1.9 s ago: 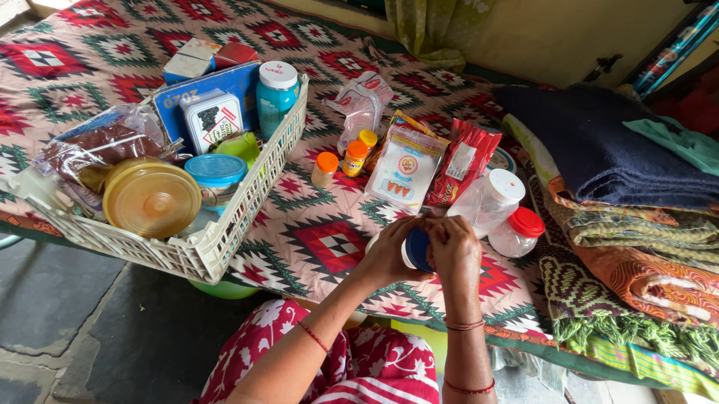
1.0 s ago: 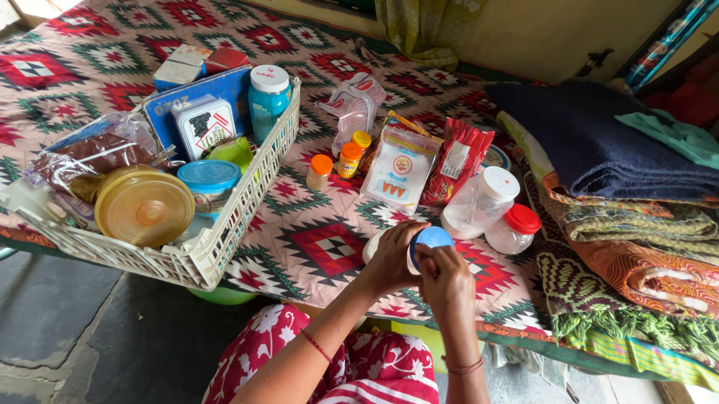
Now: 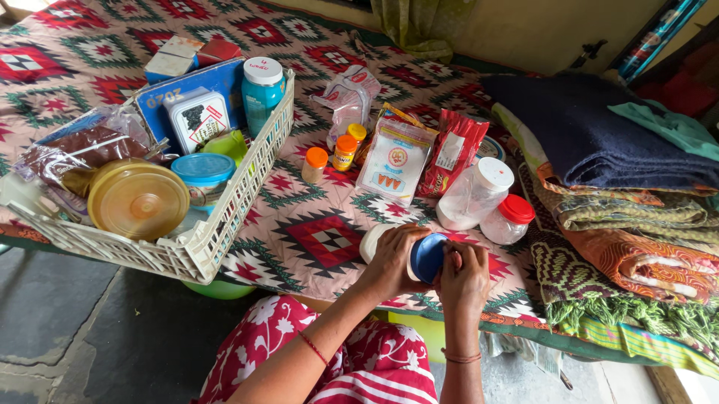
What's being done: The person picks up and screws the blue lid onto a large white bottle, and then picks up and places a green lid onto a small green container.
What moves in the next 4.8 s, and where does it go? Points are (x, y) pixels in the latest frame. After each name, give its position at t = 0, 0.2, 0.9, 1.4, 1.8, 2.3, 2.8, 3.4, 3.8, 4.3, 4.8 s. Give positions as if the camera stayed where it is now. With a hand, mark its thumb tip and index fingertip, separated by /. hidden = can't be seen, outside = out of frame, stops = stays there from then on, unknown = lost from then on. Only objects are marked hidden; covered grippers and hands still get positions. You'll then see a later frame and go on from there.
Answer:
clear plastic jar with blue lid: (404, 251) (403, 252) (405, 249) (403, 240) (397, 237) (395, 236) (395, 242) (396, 245) (406, 237) (416, 233) (410, 222)
reddish-brown wiping cloth: (449, 265) (442, 260) (439, 265) (428, 256) (431, 240) (414, 249) (424, 240) (429, 246) (430, 250) (441, 253) (452, 229)
left hand: (432, 286)/(427, 231) (436, 286)/(432, 233) (445, 270)/(434, 228) (435, 263)/(421, 216) (424, 264)/(408, 210) (422, 248)/(412, 210) (423, 272)/(415, 215) (432, 279)/(422, 222) (426, 275)/(434, 215) (419, 267)/(450, 214) (426, 245)/(421, 191)
right hand: (448, 249)/(451, 243) (443, 243)/(446, 239) (431, 253)/(437, 250) (420, 246)/(422, 241) (427, 225)/(428, 221) (409, 238)/(408, 236) (417, 221)/(424, 217) (425, 231)/(429, 226) (424, 242)/(423, 237) (433, 248)/(428, 250) (461, 214)/(465, 198)

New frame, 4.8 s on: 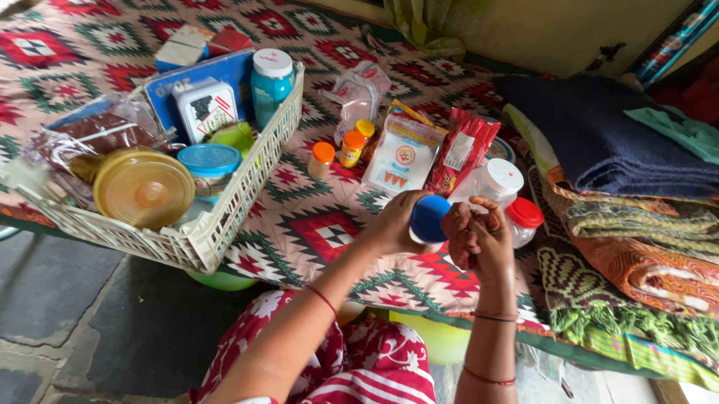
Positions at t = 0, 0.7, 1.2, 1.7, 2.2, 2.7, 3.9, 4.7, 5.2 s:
clear plastic jar with blue lid: (418, 224) (416, 228) (420, 228) (421, 233) (424, 237) (418, 238) (428, 238) (423, 239) (421, 235)
reddish-brown wiping cloth: (461, 233) (445, 247) (437, 246) (448, 253) (446, 270) (451, 240) (454, 273) (448, 260) (448, 254)
left hand: (433, 249)/(431, 193) (430, 260)/(437, 201) (435, 255)/(439, 199) (438, 268)/(446, 211) (435, 270)/(448, 214) (434, 271)/(440, 212) (436, 273)/(454, 218) (426, 270)/(448, 213) (432, 264)/(446, 209)
right hand: (471, 219)/(475, 202) (442, 230)/(442, 220) (436, 229)/(435, 227) (448, 225)/(445, 223) (447, 253)/(441, 252) (457, 215)/(454, 217) (443, 262)/(440, 262) (442, 245)/(434, 247) (448, 240)/(438, 240)

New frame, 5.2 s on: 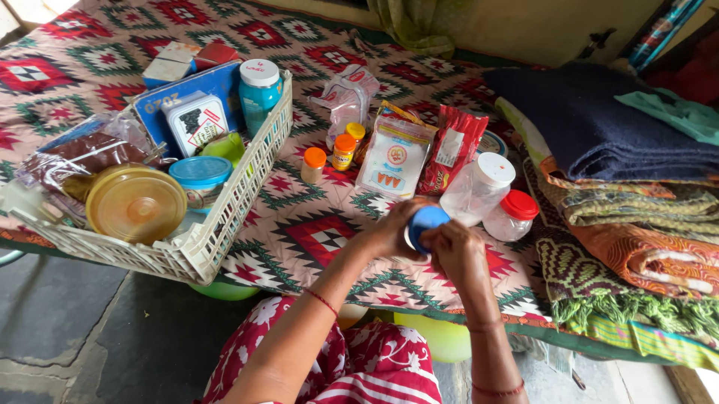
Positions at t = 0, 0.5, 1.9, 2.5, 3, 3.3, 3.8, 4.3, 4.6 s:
clear plastic jar with blue lid: (410, 232) (409, 233) (384, 231) (382, 247) (382, 247) (382, 247) (395, 244) stops
reddish-brown wiping cloth: (437, 249) (435, 231) (441, 240) (434, 235) (430, 227) (468, 222) (421, 216) (411, 236) (416, 248)
left hand: (425, 260)/(433, 205) (424, 263)/(425, 202) (386, 248)/(389, 182) (432, 222)/(419, 210) (423, 197)/(423, 196) (385, 173)/(380, 156) (416, 265)/(408, 207) (411, 266)/(414, 208) (409, 267)/(417, 206)
right hand: (437, 235)/(427, 236) (432, 215)/(428, 212) (450, 218)/(443, 215) (451, 231)/(458, 196) (452, 225)/(438, 210) (476, 210)/(479, 220) (410, 216)/(409, 206) (401, 234)/(400, 227) (405, 250)/(405, 246)

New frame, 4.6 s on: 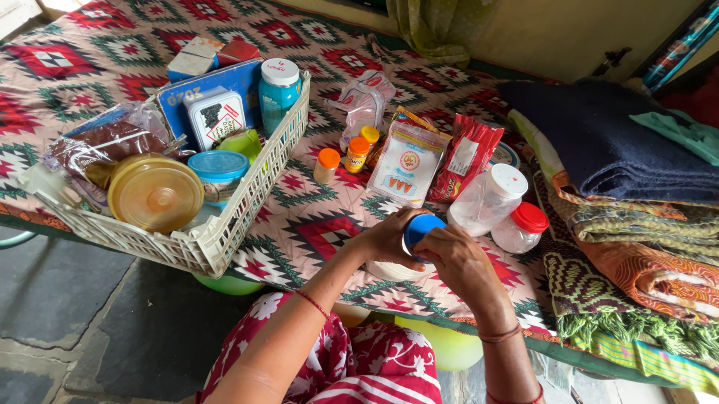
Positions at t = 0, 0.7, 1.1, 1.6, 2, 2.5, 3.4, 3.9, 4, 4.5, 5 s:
clear plastic jar with blue lid: (406, 248) (414, 253) (413, 248) (422, 254) (423, 255) (418, 258) (417, 257) (416, 256) (416, 257) (413, 251) (419, 243)
reddish-brown wiping cloth: (429, 254) (435, 241) (435, 257) (471, 253) (447, 247) (459, 281) (470, 266) (456, 285) (459, 270) (429, 239) (470, 253)
left hand: (420, 273)/(430, 213) (424, 282)/(435, 221) (419, 278)/(438, 219) (422, 286)/(445, 230) (428, 286)/(446, 226) (421, 288)/(446, 233) (434, 291)/(446, 231) (434, 288)/(444, 228) (432, 290)/(446, 230) (425, 278)/(430, 219) (437, 234)/(432, 208)
right hand: (418, 255)/(419, 251) (424, 243)/(423, 234) (424, 258)/(424, 256) (460, 255)/(462, 249) (438, 249)/(438, 241) (443, 282)/(444, 273) (461, 263)/(460, 258) (450, 269)/(454, 268) (455, 252)/(458, 248) (417, 241)/(416, 233) (504, 252)/(486, 235)

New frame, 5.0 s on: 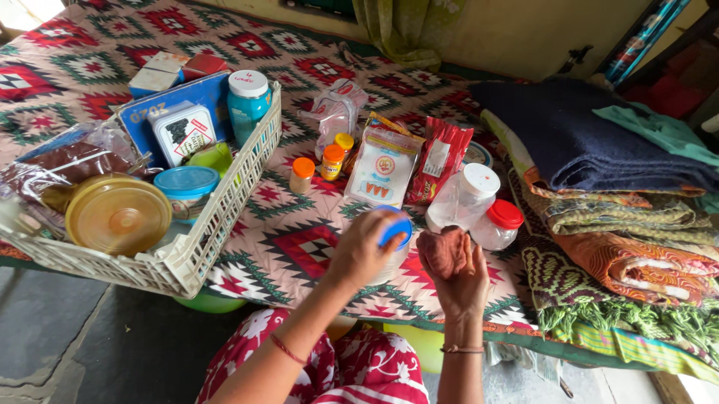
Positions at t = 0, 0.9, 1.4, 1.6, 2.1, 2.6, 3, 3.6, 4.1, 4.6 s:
clear plastic jar with blue lid: (384, 245) (388, 245) (372, 236) (370, 236) (369, 237) (360, 237) (362, 244) (359, 243) (353, 234) (348, 236)
reddish-brown wiping cloth: (444, 251) (439, 238) (394, 244) (392, 258) (394, 225) (374, 263) (393, 237) (389, 250) (377, 247) (379, 243)
left hand: (408, 235)/(402, 209) (409, 215)/(401, 198) (388, 205)/(388, 191) (376, 206)/(381, 193) (386, 222)/(379, 198) (372, 207)/(364, 192) (378, 224)/(380, 204) (382, 228)/(382, 206) (369, 209)/(363, 190) (360, 213)/(357, 193)
right hand: (476, 248)/(459, 233) (429, 239)/(440, 222) (384, 258)/(392, 244) (383, 268)/(384, 256) (397, 222)/(391, 209) (364, 277)/(370, 261) (391, 241)/(389, 227) (386, 256)/(390, 238) (373, 260)/(379, 244) (379, 246)/(378, 233)

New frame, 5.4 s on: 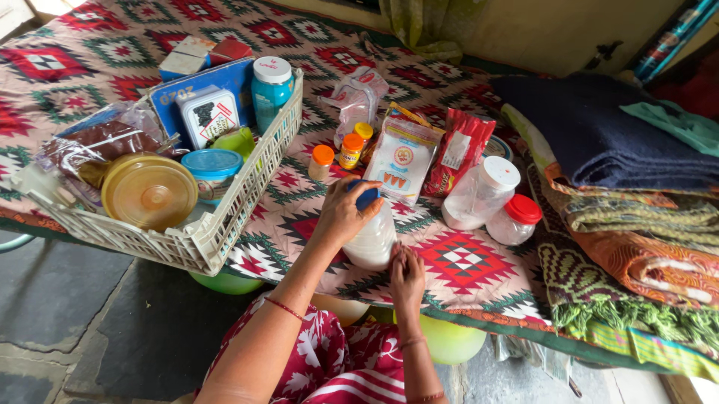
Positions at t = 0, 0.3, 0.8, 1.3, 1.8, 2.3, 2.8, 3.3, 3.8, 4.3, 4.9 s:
clear plastic jar with blue lid: (367, 228) (367, 227) (366, 226) (366, 230) (372, 236) (371, 238) (363, 239) (380, 233) (381, 232) (383, 237) (378, 232)
reddish-brown wiping cloth: (400, 255) (392, 231) (400, 265) (391, 216) (401, 224) (410, 228) (390, 277) (397, 236) (405, 201) (411, 233) (405, 225)
left hand: (382, 203)/(377, 183) (380, 199)/(374, 181) (375, 197)/(366, 180) (384, 201)/(375, 183) (384, 223)/(384, 195) (394, 230)/(392, 199) (382, 215)/(379, 201) (400, 195)/(402, 190) (397, 195)/(400, 191) (398, 197)/(401, 196) (403, 213)/(390, 195)
right hand: (400, 256)/(401, 248) (391, 230)/(389, 228) (401, 254)/(401, 255) (384, 216)/(392, 207) (394, 212)/(390, 223) (411, 207)/(402, 224) (392, 261)/(392, 263) (392, 240)/(400, 233) (400, 196)/(395, 195) (411, 230)/(409, 225) (407, 221)/(402, 218)

